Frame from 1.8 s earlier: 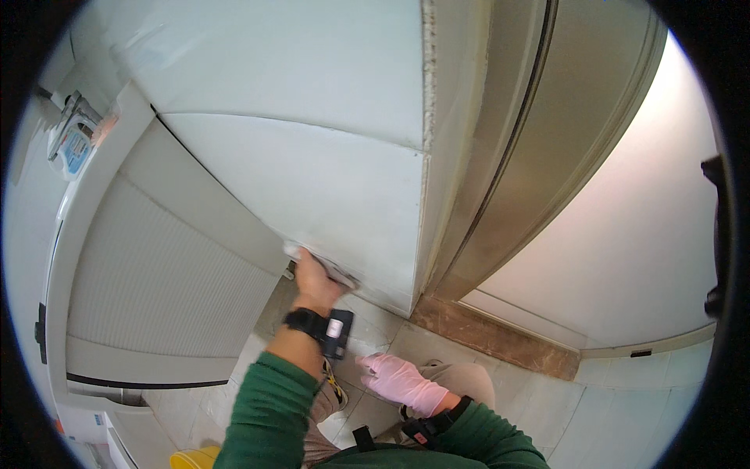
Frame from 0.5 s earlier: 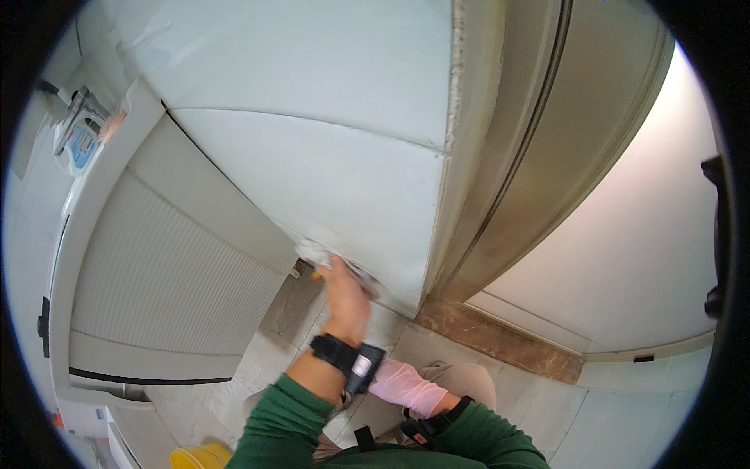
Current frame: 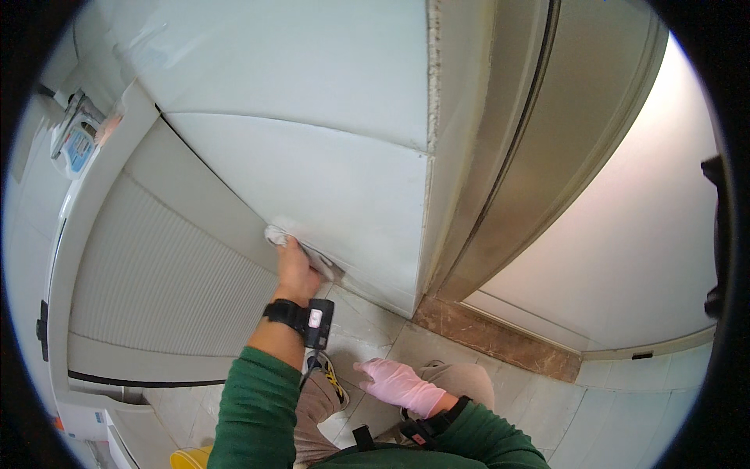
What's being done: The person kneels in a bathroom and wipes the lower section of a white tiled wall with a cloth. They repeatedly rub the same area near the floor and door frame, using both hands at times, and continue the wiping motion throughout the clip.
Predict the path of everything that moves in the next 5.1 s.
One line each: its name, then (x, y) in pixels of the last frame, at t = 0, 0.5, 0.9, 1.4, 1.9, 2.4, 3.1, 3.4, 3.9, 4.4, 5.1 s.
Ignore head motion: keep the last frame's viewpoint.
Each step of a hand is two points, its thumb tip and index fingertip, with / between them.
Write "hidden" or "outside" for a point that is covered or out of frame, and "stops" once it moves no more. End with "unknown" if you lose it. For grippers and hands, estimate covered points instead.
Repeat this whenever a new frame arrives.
gray cloth with yellow and orange print: (302, 251) (374, 285) (458, 323) (212, 153) (317, 151) (275, 133) (367, 264) (350, 381) (369, 393) (462, 171) (451, 145)
left hand: (297, 234)/(301, 224) (371, 279)/(351, 269) (438, 325)/(430, 298) (199, 126)/(189, 113) (319, 203)/(320, 152) (300, 185)/(278, 140) (363, 313)/(353, 264) (347, 355)/(348, 350) (340, 347)/(337, 350) (301, 391)/(292, 371) (324, 401)/(321, 385)
right hand: (362, 386)/(358, 365) (361, 379)/(355, 372) (370, 372)/(367, 359) (373, 381)/(368, 362) (371, 381)/(367, 366) (370, 382)/(369, 369) (367, 367)/(365, 348) (413, 341)/(412, 306) (386, 392)/(370, 367) (457, 202)/(485, 143) (460, 151)/(456, 104)

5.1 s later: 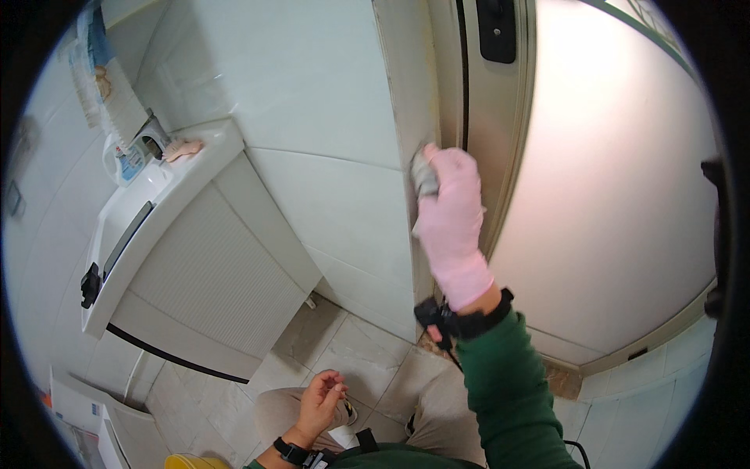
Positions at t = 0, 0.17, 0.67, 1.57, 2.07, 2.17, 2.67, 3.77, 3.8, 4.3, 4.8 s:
gray cloth with yellow and orange print: (424, 176) (422, 182) (406, 269) (439, 230) (436, 276) (435, 294) (436, 293) (386, 344) (378, 341) (408, 247) (343, 186)
left hand: (339, 387)/(337, 374) (336, 385)/(335, 373) (274, 373)/(271, 364) (248, 398)/(251, 398) (246, 401)/(251, 402) (246, 401)/(251, 402) (249, 402)/(254, 404) (240, 427)/(247, 430) stops
right hand: (430, 179)/(426, 155) (426, 185)/(424, 159) (408, 268)/(405, 241) (435, 247)/(445, 215) (428, 290)/(444, 261) (424, 306)/(442, 281) (426, 307)/(443, 277) (397, 327)/(398, 315) (386, 328)/(388, 314) (394, 267)/(372, 251) (338, 209)/(315, 191)

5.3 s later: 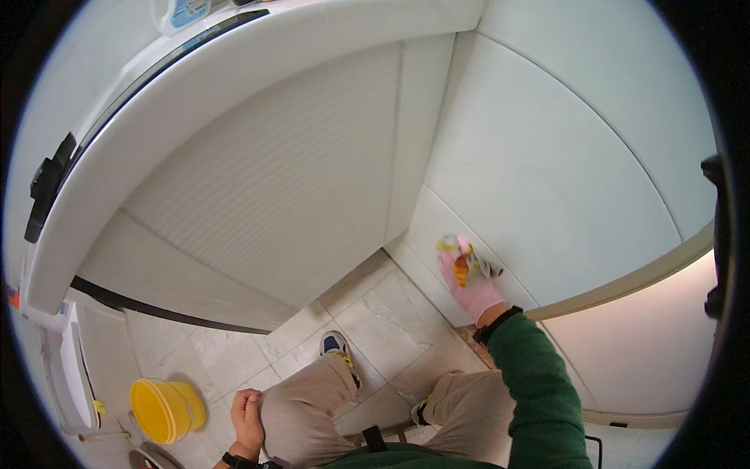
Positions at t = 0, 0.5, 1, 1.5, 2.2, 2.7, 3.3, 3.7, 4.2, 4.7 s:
gray cloth with yellow and orange print: (470, 261) (503, 116) (439, 235) (426, 256) (472, 308) (540, 259) (560, 281) (598, 266) (625, 247) (570, 263)
left hand: (253, 395)/(259, 397) (249, 396)/(256, 397) (247, 399)/(253, 400) (247, 401)/(253, 403) (249, 397)/(257, 399) (253, 392)/(261, 395) (255, 385)/(263, 387) (254, 382)/(262, 384) stops
right hand: (451, 267)/(439, 248) (472, 125)/(453, 75) (423, 207)/(411, 201) (418, 242)/(411, 238) (456, 324)/(468, 314) (512, 264)/(508, 251) (536, 285)/(531, 270) (600, 276)/(603, 253) (635, 265)/(652, 229) (548, 275)/(554, 246)

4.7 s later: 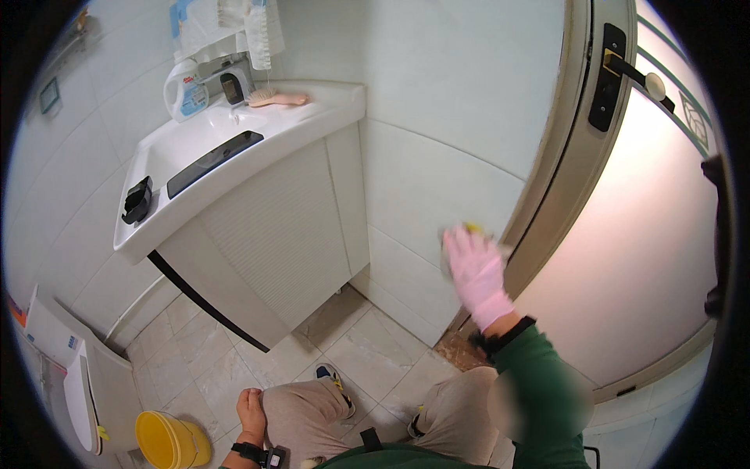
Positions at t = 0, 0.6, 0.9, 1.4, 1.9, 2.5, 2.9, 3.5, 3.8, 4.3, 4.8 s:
gray cloth with yellow and orange print: (471, 244) (468, 295) (459, 203) (426, 337) (421, 346) (415, 256) (446, 192) (483, 185) (483, 194) (483, 208) (483, 197)
left hand: (251, 390)/(260, 393) (251, 394)/(260, 398) (254, 391)/(262, 396) (295, 353)/(291, 344) (419, 337)/(422, 332) (418, 263)/(404, 247) (442, 212)/(433, 181) (474, 215)/(488, 183) (475, 221)/(492, 190) (478, 223)/(501, 199) (479, 220)/(501, 194)
right hand: (457, 257)/(453, 235) (437, 302)/(430, 288) (441, 210)/(432, 185) (431, 341)/(426, 329) (420, 370)/(444, 326) (452, 370)/(458, 351) (451, 370)/(455, 352) (455, 367)/(460, 350) stops

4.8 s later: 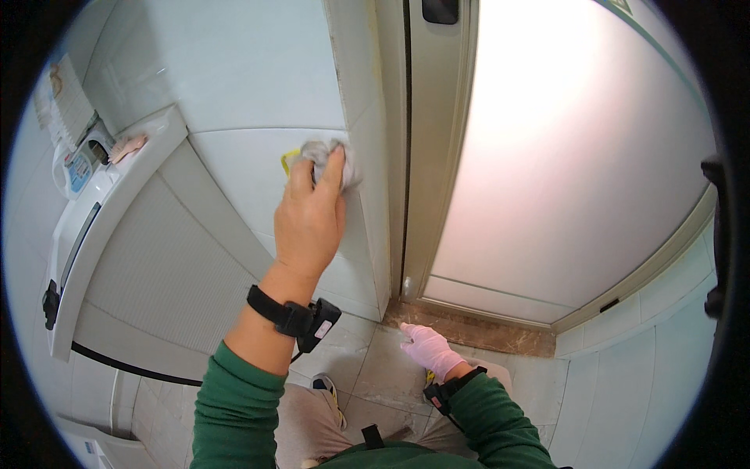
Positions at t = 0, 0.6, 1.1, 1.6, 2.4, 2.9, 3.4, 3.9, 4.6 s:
gray cloth with yellow and orange print: (321, 164) (313, 138) (350, 283) (288, 231) (348, 268) (347, 269) (321, 260) (323, 262) (339, 202)
left hand: (330, 191)/(339, 152) (326, 171)/(318, 125) (323, 255)/(311, 252) (266, 206)/(257, 202) (338, 253)/(305, 238) (337, 257)/(305, 237) (306, 243)/(280, 228) (306, 248)/(295, 246) (344, 212)/(325, 184)

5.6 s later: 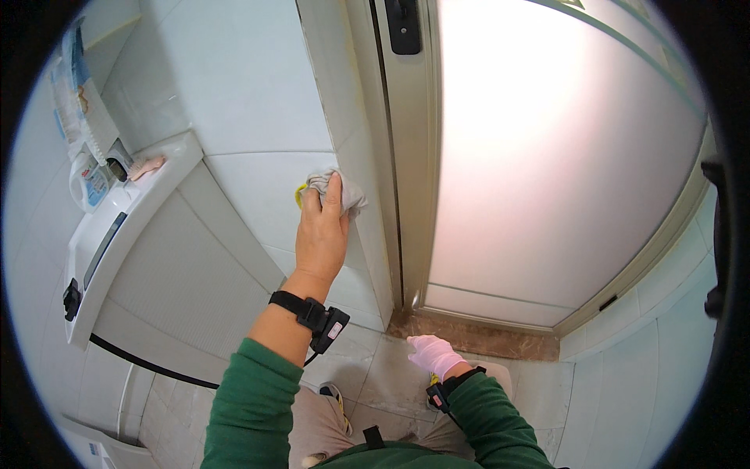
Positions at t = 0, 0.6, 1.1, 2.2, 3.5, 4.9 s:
gray cloth with yellow and orange print: (335, 192) (336, 194) (333, 190) (354, 207) (346, 194) (245, 174)
left hand: (340, 211)/(334, 170) (339, 216)/(331, 170) (341, 214)/(335, 168) (356, 228)/(347, 186) (340, 210)/(331, 167) (227, 155)/(219, 152)

